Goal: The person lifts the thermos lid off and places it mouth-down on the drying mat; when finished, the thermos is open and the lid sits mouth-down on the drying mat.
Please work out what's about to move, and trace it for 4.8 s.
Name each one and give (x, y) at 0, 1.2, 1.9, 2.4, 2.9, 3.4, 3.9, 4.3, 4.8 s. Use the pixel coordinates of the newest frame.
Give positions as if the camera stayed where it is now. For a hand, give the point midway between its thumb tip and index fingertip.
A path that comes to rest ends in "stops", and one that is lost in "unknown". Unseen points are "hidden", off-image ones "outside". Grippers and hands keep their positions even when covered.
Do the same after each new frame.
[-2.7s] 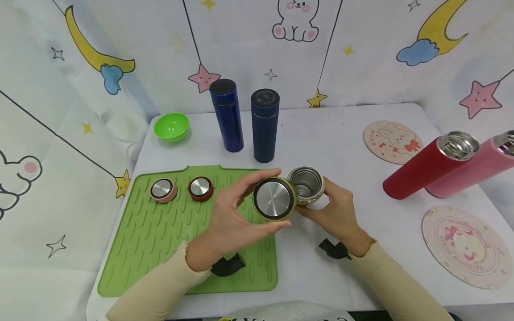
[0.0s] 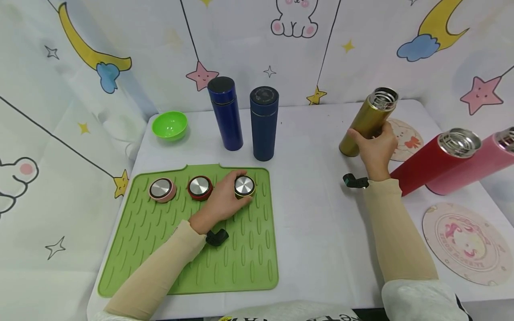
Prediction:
matte navy thermos body: (263, 133) (263, 133) (263, 133) (263, 133) (288, 153) (303, 195) hidden hidden hidden
navy lid with printed top: (263, 98) (263, 98) (263, 98) (265, 98) (294, 124) (315, 184) (305, 225) (299, 238) (295, 214)
left hand: (250, 185) (256, 190) (256, 200) (257, 200) (261, 194) (288, 195) (310, 222) (310, 230) (304, 209)
right hand: (366, 120) (354, 139) (275, 127) (261, 129) (285, 149) (303, 194) (293, 216) (293, 220) (294, 198)

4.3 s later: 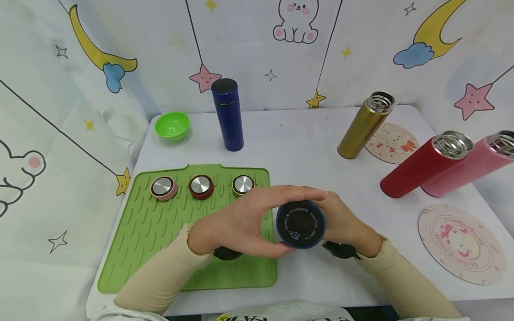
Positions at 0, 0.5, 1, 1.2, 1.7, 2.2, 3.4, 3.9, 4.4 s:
navy lid with printed top: (300, 224) (296, 203) (300, 196) (301, 213) (299, 229) (298, 201) (302, 221) (298, 195) (296, 195)
left hand: (309, 223) (304, 203) (304, 202) (306, 217) (307, 231) (307, 204) (307, 222) (303, 198) (302, 197)
right hand: (293, 216) (293, 195) (287, 207) (287, 216) (286, 223) (293, 196) (290, 217) (294, 193) (292, 194)

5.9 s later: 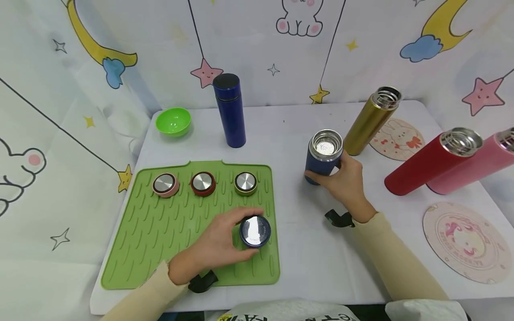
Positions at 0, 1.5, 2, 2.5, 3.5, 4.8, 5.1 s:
matte navy thermos body: (322, 159) (325, 122) stops
navy lid with printed top: (255, 232) (248, 240) stops
glossy blue lid with black top: (226, 85) (226, 85) (226, 85) (226, 85) (226, 85) (229, 86) (237, 88)
left hand: (262, 233) (255, 241) (255, 242) (255, 239) (246, 229) (240, 225) (242, 224)
right hand: (317, 159) (322, 121) (322, 121) (325, 130) (269, 129) (228, 113) (237, 115)

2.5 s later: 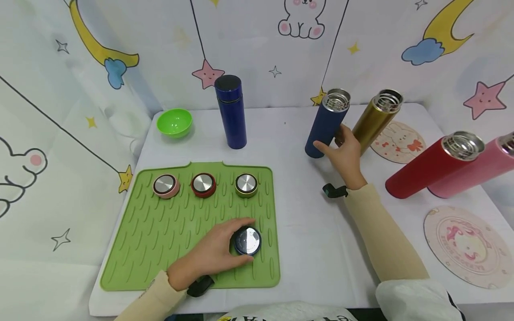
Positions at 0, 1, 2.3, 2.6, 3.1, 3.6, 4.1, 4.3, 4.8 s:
glossy blue thermos body: (233, 120) (233, 120) (234, 121) (242, 123) (264, 132) (289, 150) (302, 183) (302, 195) (288, 216)
glossy blue lid with black top: (228, 86) (228, 86) (231, 88) (239, 89) (266, 96) (296, 118) (314, 159) (316, 174) (304, 201)
left hand: (256, 241) (246, 231) (241, 227) (243, 226) (247, 227) (256, 223) (263, 209) (269, 200) (304, 206)
right hand: (327, 132) (270, 131) (229, 114) (238, 116) (261, 123) (287, 144) (301, 178) (302, 191) (293, 213)

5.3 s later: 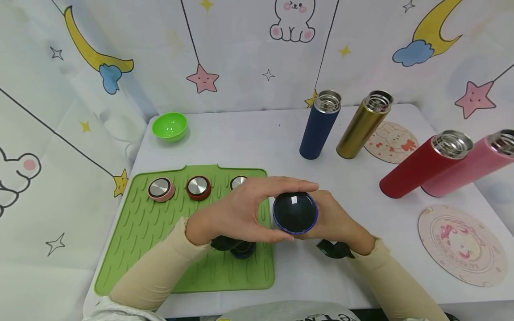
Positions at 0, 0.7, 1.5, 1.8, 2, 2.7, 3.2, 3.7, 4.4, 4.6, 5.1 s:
glossy blue lid with black top: (295, 213) (288, 190) (292, 225) (293, 224) (293, 212) (294, 194) (291, 229) (292, 228) (291, 196) stops
left hand: (305, 215) (299, 194) (300, 228) (299, 225) (300, 214) (299, 199) (299, 234) (302, 232) (300, 198) stops
right hand: (289, 218) (289, 195) (284, 224) (286, 222) (290, 211) (290, 201) (282, 224) (285, 224) (289, 193) stops

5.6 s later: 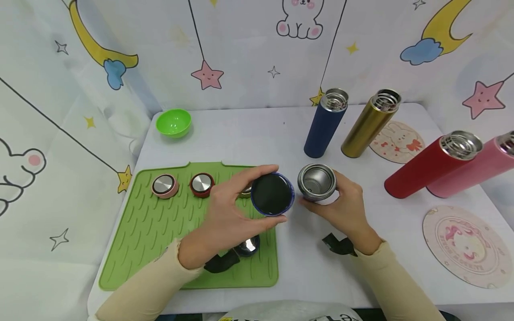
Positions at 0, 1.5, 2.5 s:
glossy blue thermos body: (316, 185) (349, 163) (356, 158)
glossy blue lid with black top: (272, 193) (205, 234) (204, 238)
left hand: (282, 196) (212, 235) (212, 238)
right hand: (310, 187) (346, 159) (356, 153)

